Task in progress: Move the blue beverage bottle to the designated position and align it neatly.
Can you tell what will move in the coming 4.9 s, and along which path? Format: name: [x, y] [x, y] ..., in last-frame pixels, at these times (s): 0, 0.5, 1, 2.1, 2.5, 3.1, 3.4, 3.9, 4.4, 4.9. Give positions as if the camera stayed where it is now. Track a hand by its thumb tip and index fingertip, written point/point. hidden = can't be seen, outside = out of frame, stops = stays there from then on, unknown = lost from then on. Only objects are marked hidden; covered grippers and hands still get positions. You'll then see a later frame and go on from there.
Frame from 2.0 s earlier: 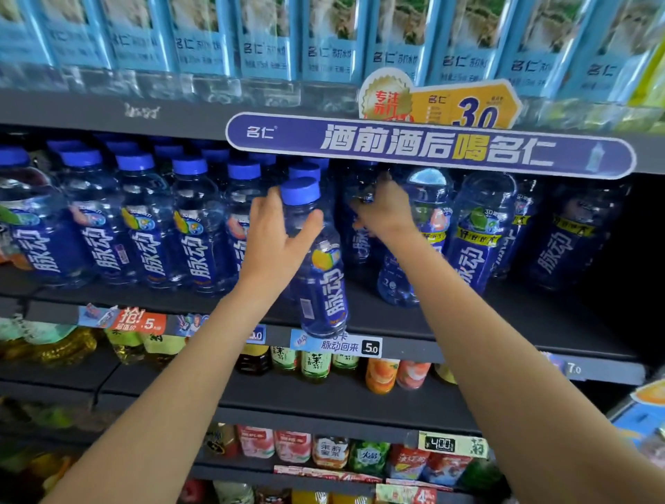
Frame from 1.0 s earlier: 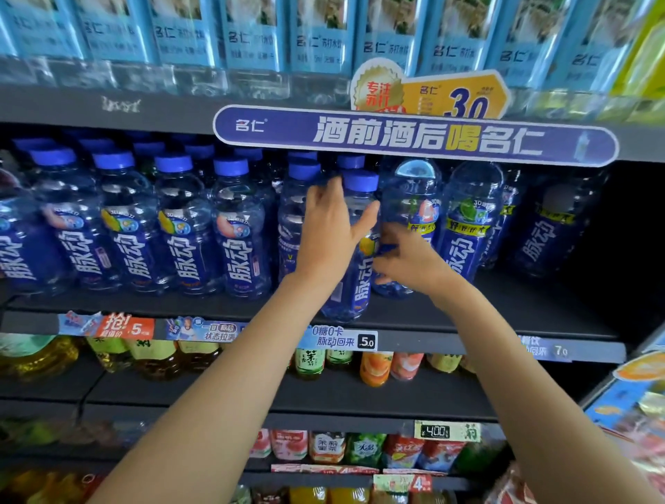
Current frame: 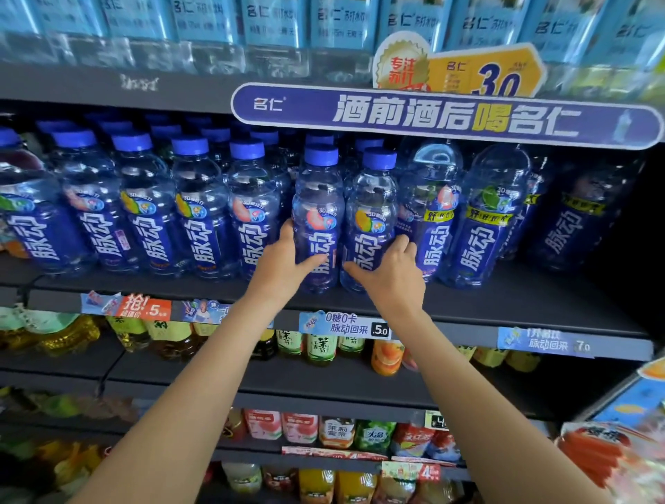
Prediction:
large blue bottle with peach label: [427, 211] [427, 211] [427, 211] [424, 210] [417, 207] [422, 210] [441, 210] stops
left hand: [324, 253]/[293, 218] [311, 247]/[285, 262] [272, 249]/[264, 274] [427, 259]/[392, 215] [428, 252]/[376, 230] [434, 257]/[382, 236] [496, 243]/[467, 201] [498, 240]/[468, 190] stops
right hand: [344, 262]/[392, 246] [347, 268]/[387, 250] [341, 265]/[380, 249] [430, 231]/[445, 240] [454, 250]/[492, 235] [457, 254]/[492, 239] [525, 225]/[544, 223] [495, 229]/[536, 223] [505, 232]/[518, 224] [547, 225]/[593, 224]

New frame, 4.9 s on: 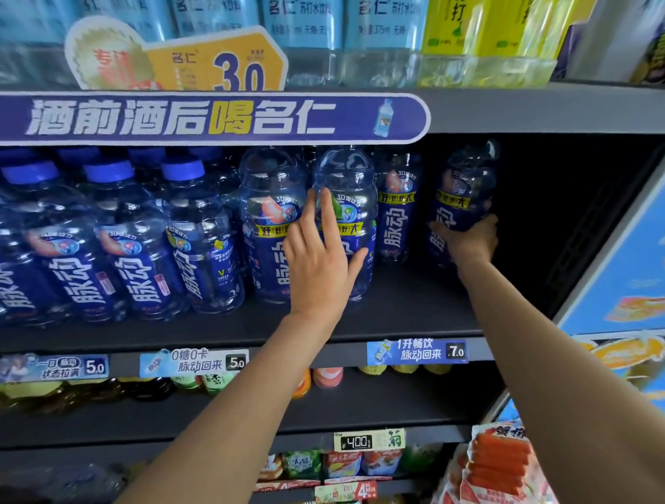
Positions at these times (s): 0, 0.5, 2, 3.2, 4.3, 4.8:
large blue bottle with peach label: [460, 208] [406, 224] [411, 215] [407, 214] [411, 220] [411, 220]
large blue bottle with peach label: hidden [463, 192] [462, 209] [473, 215] stops
left hand: [360, 251]/[316, 200] [353, 246]/[309, 198] [440, 201]/[388, 145] [419, 271]/[376, 259] [290, 264]/[247, 254] [304, 291]/[268, 278]
right hand: [429, 223]/[476, 217] [386, 262]/[414, 244] [428, 246]/[477, 233] [443, 272]/[497, 247] [308, 264]/[366, 246] [373, 267]/[421, 257]

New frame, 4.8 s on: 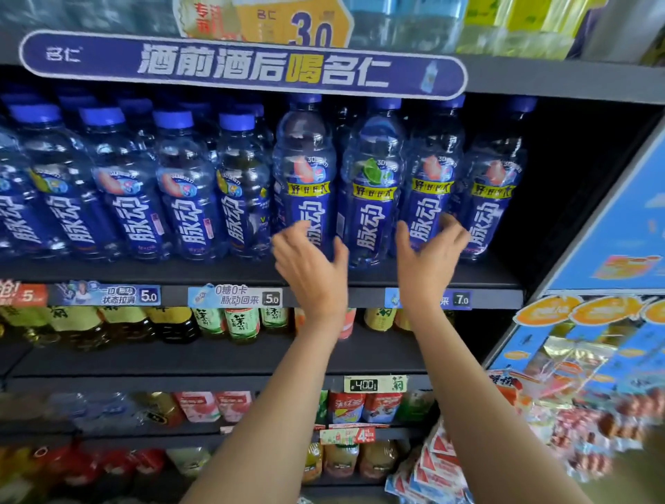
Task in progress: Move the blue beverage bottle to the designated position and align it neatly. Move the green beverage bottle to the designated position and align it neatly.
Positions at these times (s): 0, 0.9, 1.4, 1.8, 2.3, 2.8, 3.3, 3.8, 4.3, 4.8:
left hand: [335, 238]/[305, 225] [380, 244]/[353, 233] [432, 246]/[399, 230] [432, 246]/[402, 235] [268, 248]/[258, 230] [198, 237]/[167, 209] [185, 247]/[167, 212] [87, 248]/[61, 235] [29, 256]/[14, 244] outside
right hand: [396, 221]/[438, 215] [433, 213]/[459, 219] [446, 229]/[504, 219] [454, 239]/[507, 230] [314, 215]/[325, 203] [232, 231]/[275, 232] [245, 229]/[271, 218] [141, 232]/[164, 230] [132, 225]/[140, 221] outside

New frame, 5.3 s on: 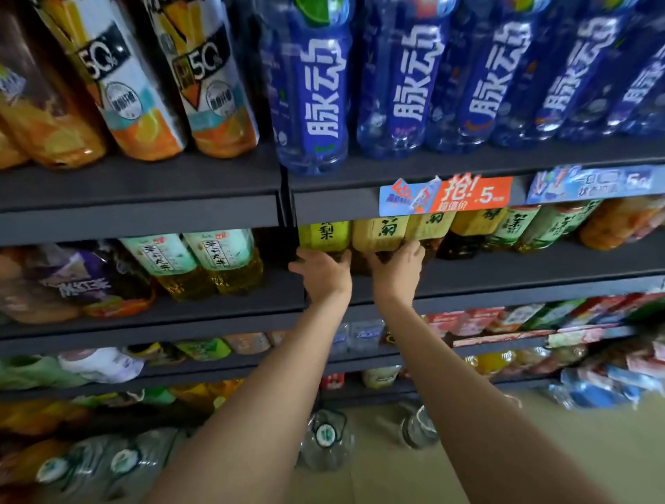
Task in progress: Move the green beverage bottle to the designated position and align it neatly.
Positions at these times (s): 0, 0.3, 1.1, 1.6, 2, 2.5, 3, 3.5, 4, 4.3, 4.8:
left hand: [347, 250]/[302, 249] [340, 244]/[302, 247] [102, 262]/[89, 241] [22, 273]/[30, 240] [56, 314]/[44, 287] [64, 302]/[64, 276] [176, 270]/[139, 259] [206, 271]/[154, 270] [92, 329]/[75, 317] outside outside
right hand: [370, 247]/[401, 244] [369, 242]/[396, 244] [146, 221]/[179, 239] [66, 190]/[82, 175] [89, 304]/[141, 283] [87, 283]/[123, 275] [204, 270]/[262, 254] [214, 273]/[255, 264] [180, 331]/[217, 328] [77, 351]/[112, 345] outside

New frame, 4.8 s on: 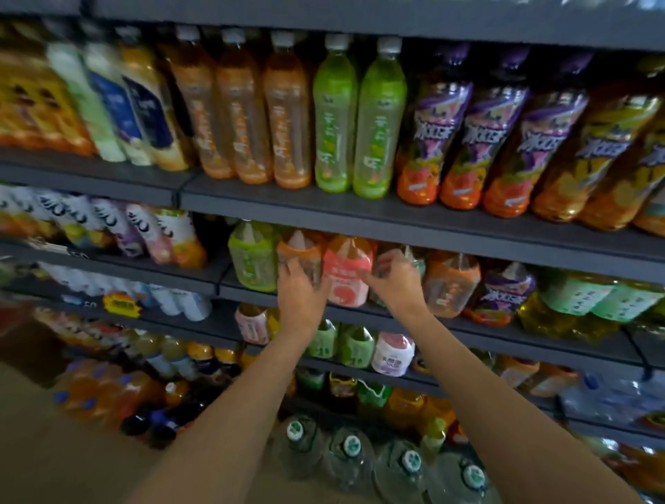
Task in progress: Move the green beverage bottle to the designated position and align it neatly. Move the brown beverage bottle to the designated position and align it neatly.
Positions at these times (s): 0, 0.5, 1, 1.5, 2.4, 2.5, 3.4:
left hand: [325, 270]/[300, 258] [315, 187]/[302, 164] [175, 173]/[170, 159] [63, 130]/[54, 108] outside outside outside
right hand: [356, 267]/[376, 262] [358, 174]/[390, 168] [213, 150]/[224, 143] [102, 115]/[129, 101] outside outside outside

